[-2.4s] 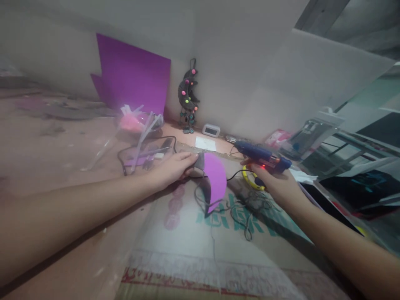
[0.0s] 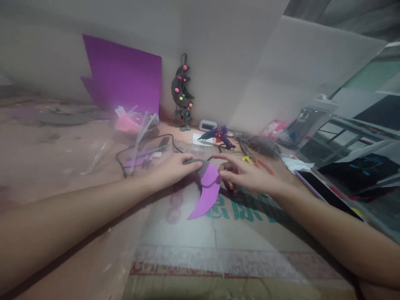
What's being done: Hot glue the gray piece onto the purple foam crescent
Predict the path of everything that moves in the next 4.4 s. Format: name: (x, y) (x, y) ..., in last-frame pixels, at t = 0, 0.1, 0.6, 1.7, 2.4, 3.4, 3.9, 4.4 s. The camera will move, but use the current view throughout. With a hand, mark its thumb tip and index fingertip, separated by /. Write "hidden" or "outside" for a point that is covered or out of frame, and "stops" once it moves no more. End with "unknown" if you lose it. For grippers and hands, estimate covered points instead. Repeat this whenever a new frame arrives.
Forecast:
purple foam crescent partly wrapped in gray: (209, 182) (210, 183) (209, 188) (214, 202) (217, 168) (211, 174) (211, 172) (213, 171)
gray twine: (221, 177) (220, 174) (219, 169) (220, 172) hidden hidden hidden hidden
left hand: (201, 164)/(197, 170) (201, 165)/(196, 172) (203, 169)/(196, 177) (209, 180)/(205, 187) (206, 164)/(203, 166) (202, 161)/(202, 160) (199, 154)/(203, 161) (209, 172)/(205, 179)
right hand: (219, 174)/(212, 161) (222, 172)/(219, 171) (223, 165)/(222, 167) (221, 165)/(221, 168) (220, 169)/(221, 178) (219, 173)/(227, 183) stops

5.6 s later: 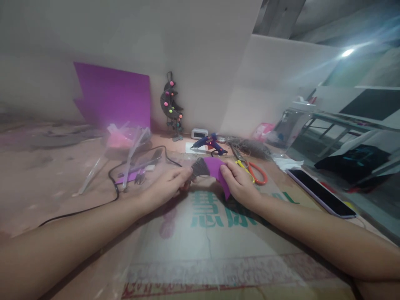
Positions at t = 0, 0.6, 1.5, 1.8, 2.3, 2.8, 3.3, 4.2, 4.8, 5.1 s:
purple foam crescent partly wrapped in gray: (212, 167) (214, 175) (216, 177) (216, 179) (216, 188) (216, 189) (215, 190) (215, 177) (214, 176) (219, 164)
left hand: (194, 170)/(189, 187) (196, 176)/(190, 189) (196, 176)/(190, 191) (197, 179)/(192, 191) (195, 181)/(197, 176) (198, 181)/(199, 174) (196, 181)/(197, 179) (194, 176)/(190, 180) (192, 171)/(189, 176) (190, 172)/(191, 187)
right hand: (221, 166)/(223, 176) (210, 173)/(205, 174) (207, 176)/(207, 179) (208, 175)/(210, 181) (208, 174)/(210, 181) (208, 175)/(211, 182) (209, 172)/(212, 180) (214, 166)/(216, 176) (211, 174)/(208, 180) (225, 168)/(217, 168)

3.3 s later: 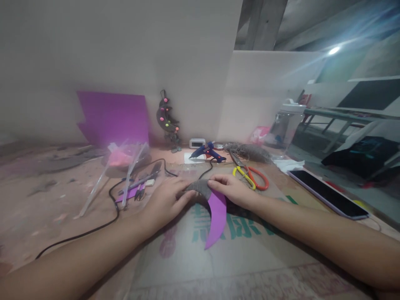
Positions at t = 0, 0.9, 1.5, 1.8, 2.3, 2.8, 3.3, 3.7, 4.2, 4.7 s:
purple foam crescent partly wrapped in gray: (214, 200) (213, 187) (212, 185) (215, 173) (205, 183) (204, 172) (206, 189) (200, 191) stops
gray twine: hidden hidden hidden hidden (203, 178) (216, 175) hidden hidden hidden hidden
left hand: (194, 193)/(195, 191) (192, 187)/(188, 191) (189, 183)/(187, 188) (187, 184)/(190, 199) (190, 182)/(187, 192) (188, 180)/(187, 183) (183, 182)/(187, 175) (180, 182)/(185, 169) (185, 178)/(188, 175) (185, 175)/(187, 179)
right hand: (206, 182)/(211, 190) (211, 176)/(214, 185) (208, 184)/(207, 190) (221, 177)/(213, 178) (218, 183)/(203, 176) (220, 174)/(212, 160) (215, 190)/(208, 189) (211, 203)/(202, 202) (212, 191)/(207, 195) (213, 185)/(208, 187)

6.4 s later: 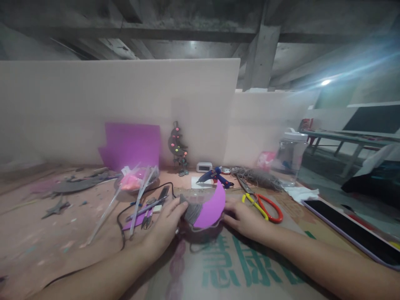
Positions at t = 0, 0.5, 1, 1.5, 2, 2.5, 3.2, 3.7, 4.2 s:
purple foam crescent partly wrapped in gray: (208, 213) (203, 191) (204, 194) (206, 197) (206, 198) (208, 198) (207, 198) (205, 196) (208, 200)
blue hot glue gun: (215, 175) (215, 175) (215, 175) (215, 175) (217, 176) (217, 172) (242, 169) (238, 203) (231, 220)
gray twine: (214, 227) (208, 227) (222, 267) stops
right hand: (220, 217)/(214, 218) (215, 235)/(219, 240) (226, 247)/(221, 230) (232, 189)/(228, 176) (219, 182)/(218, 178) (216, 180)/(217, 177) (237, 179)/(237, 179) (233, 211)/(233, 215) (232, 228)/(231, 224)

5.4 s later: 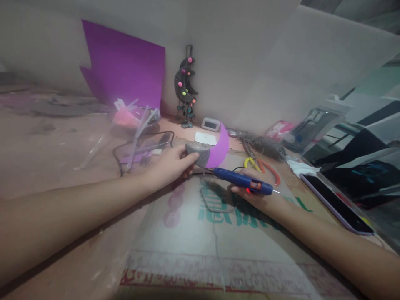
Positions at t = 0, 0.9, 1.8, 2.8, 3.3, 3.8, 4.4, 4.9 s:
purple foam crescent partly wrapped in gray: (215, 155) (215, 155) (215, 155) (215, 155) (216, 156) (217, 156) (217, 160) (217, 163)
blue hot glue gun: (244, 182) (244, 181) (244, 183) (245, 181) (246, 180) (247, 178) (250, 175) (251, 174)
right hand: (229, 187)/(237, 188) (230, 187)/(238, 188) (230, 189)/(238, 188) (231, 186)/(241, 188) (233, 183)/(241, 186) (233, 180)/(245, 186) (236, 179)/(248, 183) (238, 176)/(250, 182)

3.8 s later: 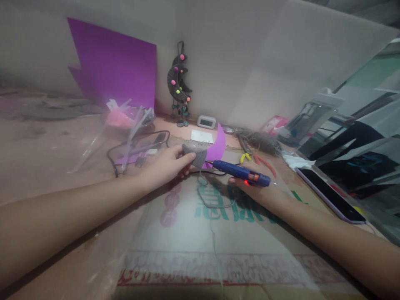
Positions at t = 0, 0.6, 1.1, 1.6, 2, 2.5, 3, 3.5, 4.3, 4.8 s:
purple foam crescent partly wrapped in gray: (212, 153) (213, 157) (213, 161) (214, 161) (213, 159) (214, 158) (213, 158) (214, 159) (214, 160) (219, 164)
blue hot glue gun: (242, 174) (245, 171) (246, 170) (254, 163) (249, 168) (247, 169) (246, 169) (246, 168) (251, 164) (266, 123)
right hand: (229, 177)/(241, 182) (232, 175)/(244, 179) (234, 173)/(246, 178) (239, 168)/(246, 172) (236, 171)/(245, 176) (235, 172)/(246, 176) (235, 173)/(245, 177) (234, 171)/(245, 176) (240, 167)/(245, 172) (256, 126)/(253, 130)

